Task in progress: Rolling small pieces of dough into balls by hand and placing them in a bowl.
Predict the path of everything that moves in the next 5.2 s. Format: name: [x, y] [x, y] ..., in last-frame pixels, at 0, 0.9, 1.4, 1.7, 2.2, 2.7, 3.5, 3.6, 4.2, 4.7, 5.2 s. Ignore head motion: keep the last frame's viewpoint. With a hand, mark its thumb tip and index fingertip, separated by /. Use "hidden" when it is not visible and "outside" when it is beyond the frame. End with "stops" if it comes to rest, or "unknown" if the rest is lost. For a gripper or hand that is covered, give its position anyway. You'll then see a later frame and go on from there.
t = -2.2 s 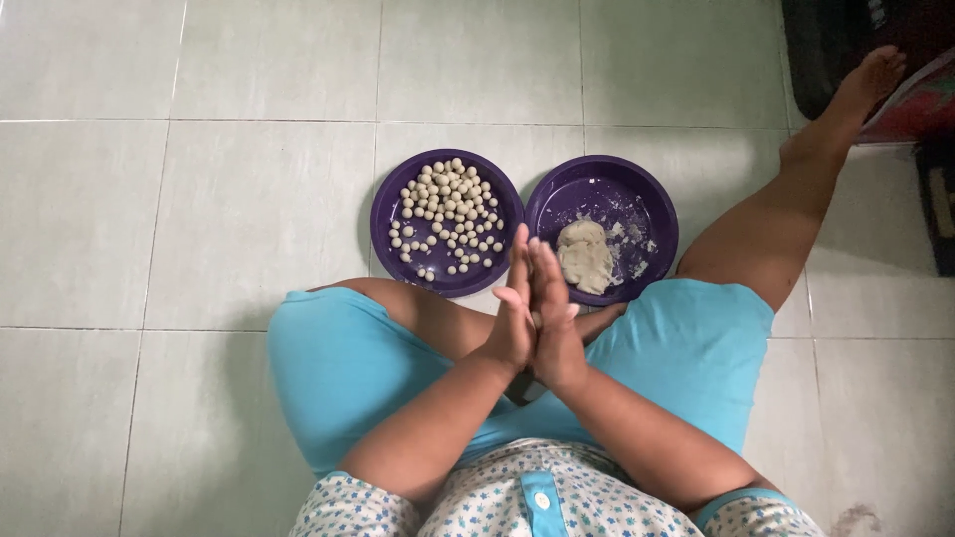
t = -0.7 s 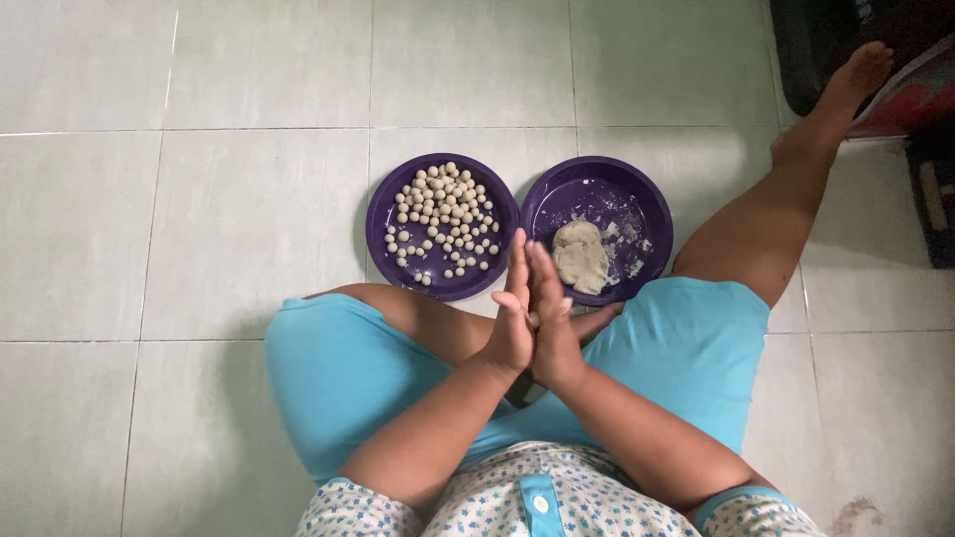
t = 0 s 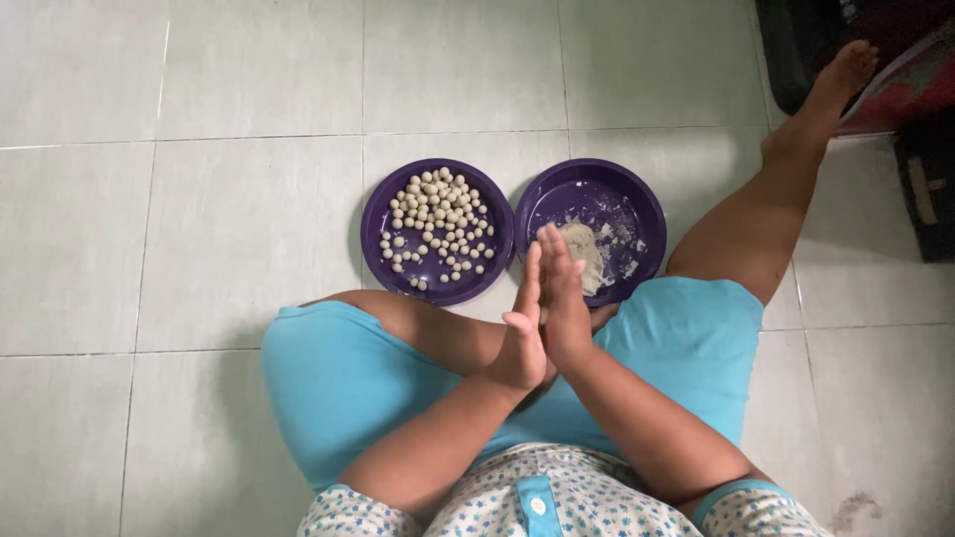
left hand: [503, 321]/[533, 248] [432, 262]/[463, 263] [500, 260]/[495, 257] [540, 272]/[529, 262] [580, 315]/[576, 278] [579, 314]/[577, 281] [575, 315]/[572, 286] [575, 313]/[573, 287] [565, 312]/[570, 289] [563, 311]/[567, 287] [531, 244]/[544, 240]
right hand: [571, 276]/[550, 260] [475, 231]/[472, 235] [583, 233]/[587, 231] [615, 245]/[611, 241] [580, 274]/[609, 258] [593, 280]/[611, 265] [598, 284]/[605, 272] [595, 282]/[600, 275] [597, 290]/[603, 289] [585, 278]/[595, 287] [563, 270]/[562, 266]

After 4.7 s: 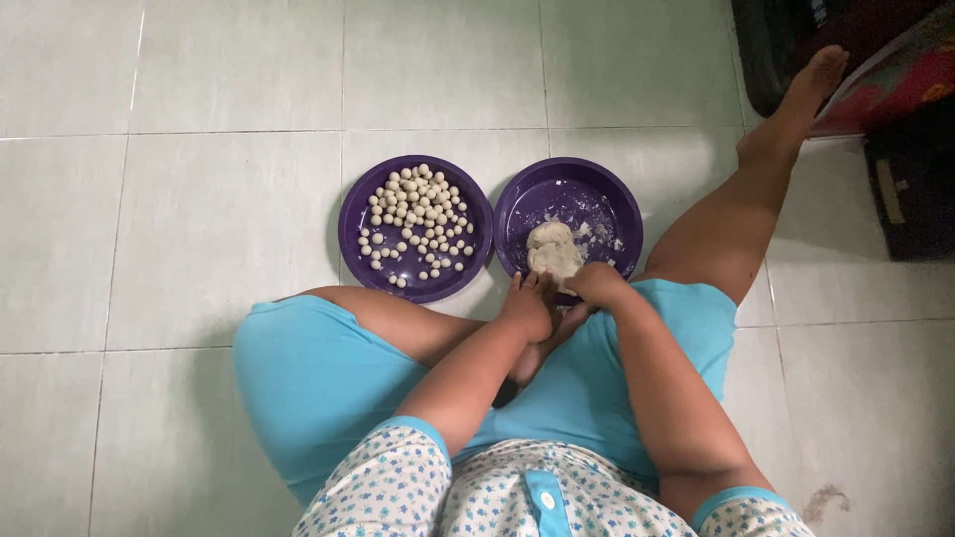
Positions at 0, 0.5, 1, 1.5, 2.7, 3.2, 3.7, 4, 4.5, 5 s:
small dough ball: hidden [546, 267] [481, 286] hidden hidden hidden hidden [512, 308] [513, 315] [514, 323]
left hand: [542, 311]/[547, 286] [508, 243]/[523, 239] [420, 234]/[505, 217] [509, 257]/[519, 209] [444, 272]/[484, 217] [440, 265]/[459, 204] [483, 274]/[494, 219] [467, 257]/[479, 214] [450, 263]/[469, 210] [491, 267]/[503, 224]
right hand: [565, 278]/[575, 287] [541, 269]/[541, 266] [504, 271]/[502, 268] [540, 242]/[530, 208] [558, 267]/[536, 211] [553, 259]/[535, 206] [556, 262]/[547, 221] [553, 252]/[545, 209] [554, 246]/[541, 206] [519, 282]/[523, 239]

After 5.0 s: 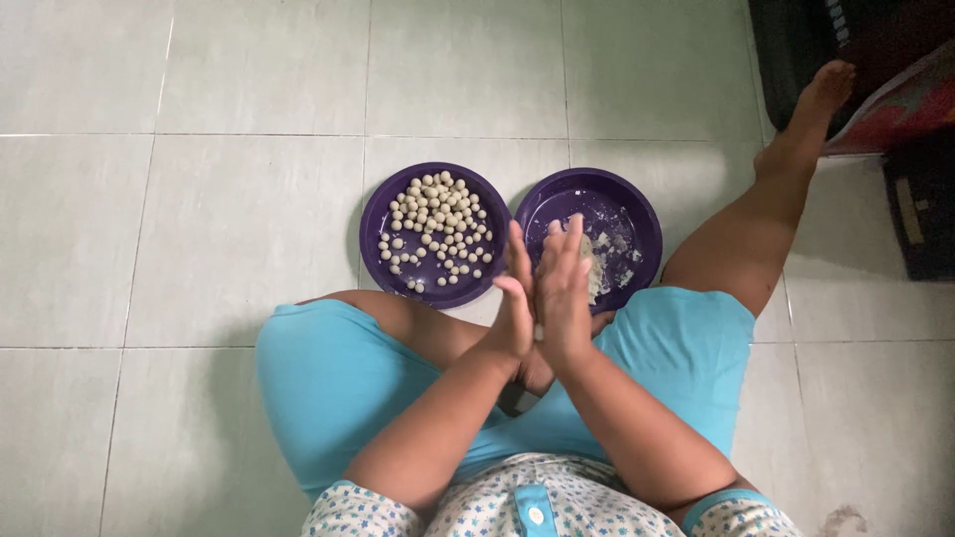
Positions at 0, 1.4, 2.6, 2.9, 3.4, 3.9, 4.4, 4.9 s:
small dough ball: [539, 331] [529, 312] [539, 318] [537, 320] [536, 319] [539, 315] [538, 315] [531, 327]
left hand: [517, 275]/[528, 233] [465, 264]/[490, 215] [478, 292]/[517, 236] [479, 286]/[517, 228] [475, 288]/[513, 228] [499, 282]/[519, 229] [502, 295]/[524, 233] [487, 311]/[511, 241]
right hand: [547, 291]/[550, 248] [559, 263]/[532, 240] [589, 284]/[555, 227] [593, 289]/[555, 222] [596, 294]/[553, 222] [586, 284]/[547, 224] [577, 282]/[545, 229] [563, 299]/[540, 250]

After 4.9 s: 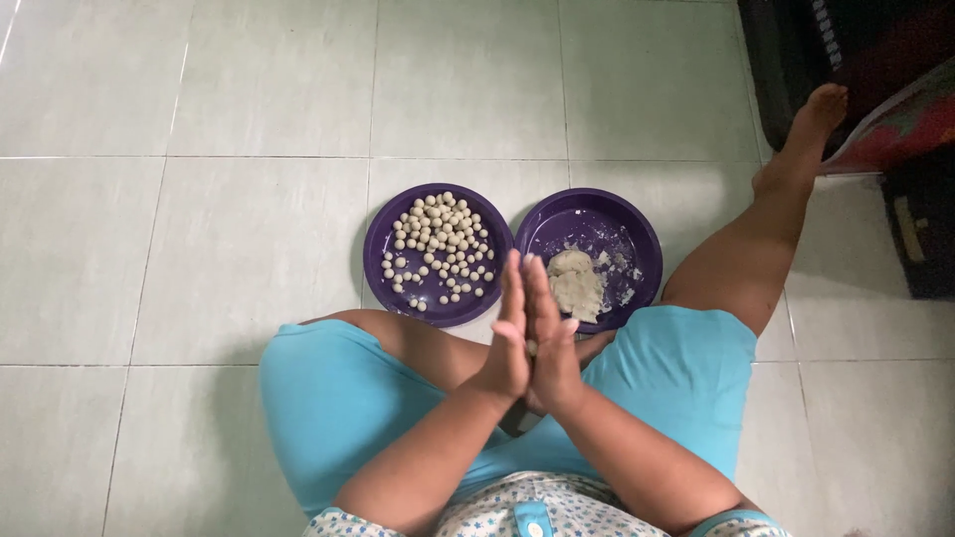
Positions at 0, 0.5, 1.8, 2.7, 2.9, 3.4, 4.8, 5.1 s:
small dough ball: [531, 348] [531, 341] hidden [539, 337] [523, 338] [525, 339] hidden [525, 329]
left hand: [488, 332]/[511, 262] [501, 326]/[520, 264] [505, 320]/[523, 269] [493, 330]/[525, 267] [520, 310]/[498, 260] [489, 317]/[514, 262] [501, 323]/[531, 267] [480, 304]/[504, 259]
right hand: [562, 320]/[540, 271] [578, 305]/[543, 252] [551, 302]/[528, 268] [585, 298]/[545, 253] [575, 312]/[530, 262] [559, 310]/[528, 268] unknown

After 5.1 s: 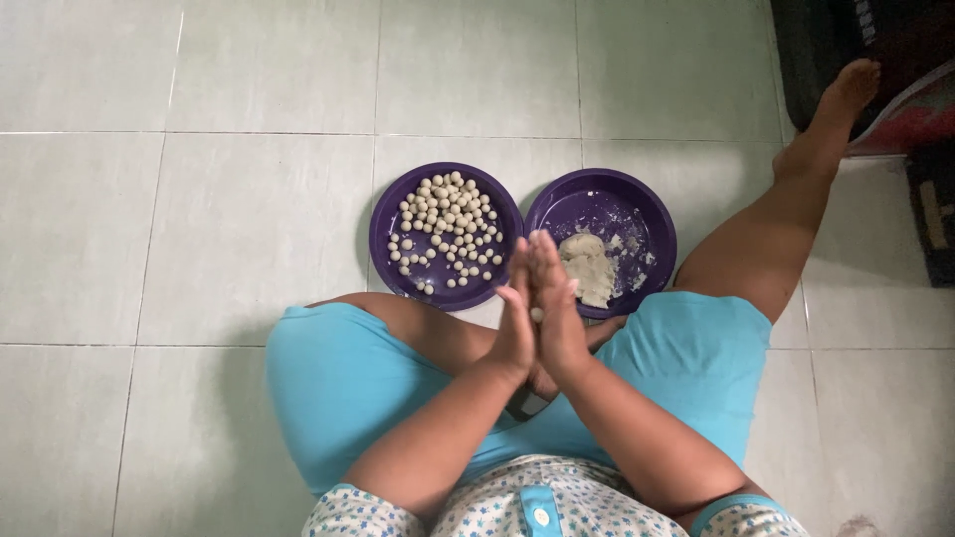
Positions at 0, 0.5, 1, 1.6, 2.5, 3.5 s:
left hand: [490, 288]/[514, 241] [498, 282]/[509, 247] [502, 282]/[504, 259] [491, 268]/[484, 262] [580, 286]/[567, 272] [598, 326]/[592, 292]

